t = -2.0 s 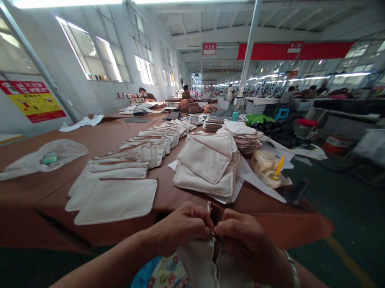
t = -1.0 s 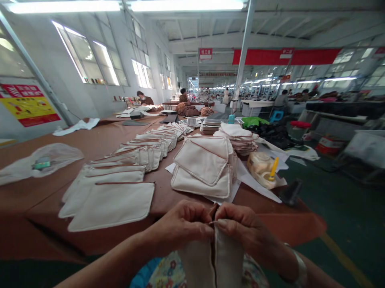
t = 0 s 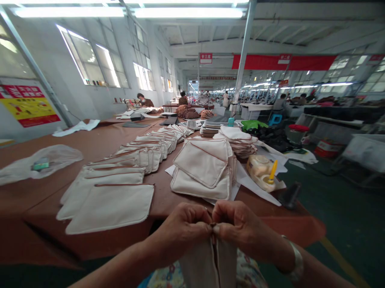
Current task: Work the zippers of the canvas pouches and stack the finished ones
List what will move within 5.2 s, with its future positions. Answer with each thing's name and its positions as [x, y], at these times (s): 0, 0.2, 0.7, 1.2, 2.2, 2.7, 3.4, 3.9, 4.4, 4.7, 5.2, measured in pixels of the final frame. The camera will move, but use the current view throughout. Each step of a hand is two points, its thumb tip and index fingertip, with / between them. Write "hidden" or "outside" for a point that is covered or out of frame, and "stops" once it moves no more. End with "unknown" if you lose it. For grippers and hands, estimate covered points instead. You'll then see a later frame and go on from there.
cream canvas pouch with brown zipper: [209, 261] [211, 262] [208, 264] [216, 270] hidden hidden [198, 213] [185, 246] [194, 246] [193, 247] [198, 253]
left hand: [213, 233]/[212, 240] [208, 234]/[210, 240] [220, 224]/[214, 242] [221, 242]/[210, 248] [216, 240]/[200, 245] unknown
right hand: [218, 230]/[219, 230] [221, 230]/[219, 230] [225, 242]/[215, 245] [226, 234]/[235, 253] [216, 231]/[224, 240] [220, 207]/[225, 216] [226, 211]/[225, 212] [205, 225]/[204, 231] [205, 218]/[207, 230] [205, 216]/[204, 226] [203, 223]/[205, 228]

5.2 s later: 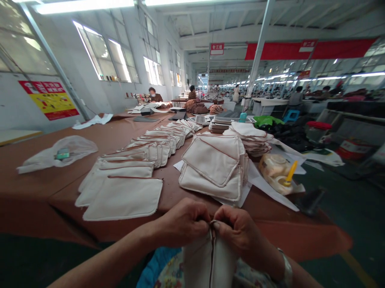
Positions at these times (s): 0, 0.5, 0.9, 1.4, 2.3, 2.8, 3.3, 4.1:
cream canvas pouch with brown zipper: [208, 258] [214, 260] [214, 265] [214, 279] [226, 284] [224, 280] [222, 287] outside
left hand: [204, 229]/[207, 235] [210, 225]/[210, 232] [222, 236]/[211, 244] [216, 249]/[215, 253] [229, 251]/[224, 261] [217, 251]/[214, 242] [220, 256]/[219, 258] [232, 256]/[218, 266]
right hand: [214, 225]/[216, 231] [219, 232]/[219, 236] [219, 233]/[217, 235] [227, 258]/[218, 254] [239, 254]/[237, 259] [229, 239]/[233, 256] [230, 248]/[233, 262] [241, 259]/[245, 271]

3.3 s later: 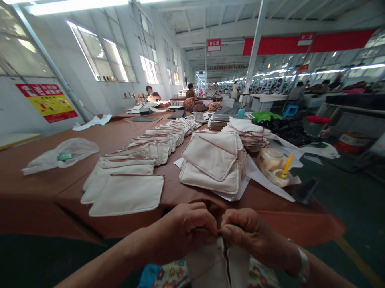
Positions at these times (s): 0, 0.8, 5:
cream canvas pouch with brown zipper: [218, 262] [226, 265] [240, 117]
left hand: [216, 237]/[215, 239] [226, 234]/[215, 246] unknown
right hand: [225, 230]/[229, 242] [234, 238]/[238, 249] unknown

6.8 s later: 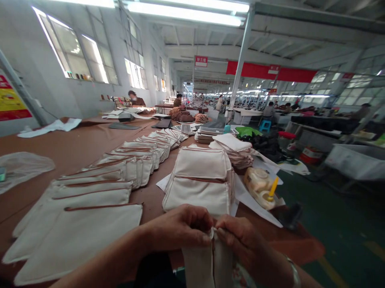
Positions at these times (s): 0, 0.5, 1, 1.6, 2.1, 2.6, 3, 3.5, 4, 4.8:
cream canvas pouch with brown zipper: [206, 262] [219, 260] [220, 263] [227, 271] [225, 281] [221, 286] [223, 282] [228, 286] [229, 282] [197, 281]
left hand: [215, 246]/[214, 238] [226, 242]/[223, 243] [222, 245]/[222, 248] [222, 234]/[211, 248] [225, 250]/[224, 262] [227, 253]/[221, 266] [225, 249]/[217, 256] [229, 253]/[222, 260] [232, 246]/[221, 261] [206, 252]/[186, 265]
right hand: [220, 232]/[221, 247] [227, 225]/[232, 243] [228, 226]/[234, 245] [226, 242]/[228, 248] [227, 242]/[224, 247] [239, 272]/[230, 277] [255, 268]/[248, 272] [228, 255]/[241, 265] [231, 252]/[241, 263] [237, 251]/[239, 265]

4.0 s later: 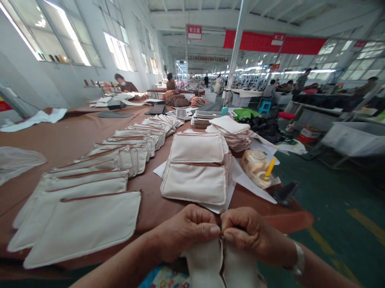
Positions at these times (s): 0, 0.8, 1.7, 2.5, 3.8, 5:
cream canvas pouch with brown zipper: [220, 264] [187, 268] [187, 262] [213, 252] outside [230, 263]
left hand: [223, 232]/[213, 245] [195, 239]/[177, 251] [177, 231]/[182, 233] [219, 222]/[215, 224] [237, 254]/[230, 258] [231, 237]/[221, 248]
right hand: [224, 235]/[233, 244] [228, 238]/[231, 248] [209, 229]/[210, 230] [218, 208]/[221, 218] [237, 244]/[234, 246] [242, 243]/[245, 257]

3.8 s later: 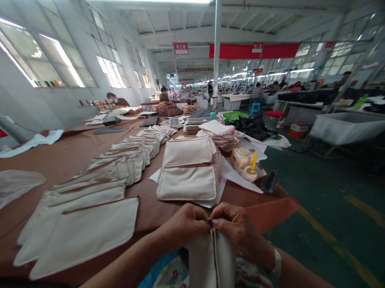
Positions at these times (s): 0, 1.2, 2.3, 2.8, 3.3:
cream canvas pouch with brown zipper: [212, 256] [203, 232] [205, 229] [203, 233] [203, 226]
left hand: [213, 229]/[209, 234] [203, 213]/[198, 224] [199, 216]/[202, 213] [202, 224]/[198, 226] [202, 209]/[201, 217]
right hand: [213, 222]/[212, 224] [212, 216]/[217, 229] [209, 208]/[213, 221] [209, 213]/[212, 225] [207, 209]/[212, 221]

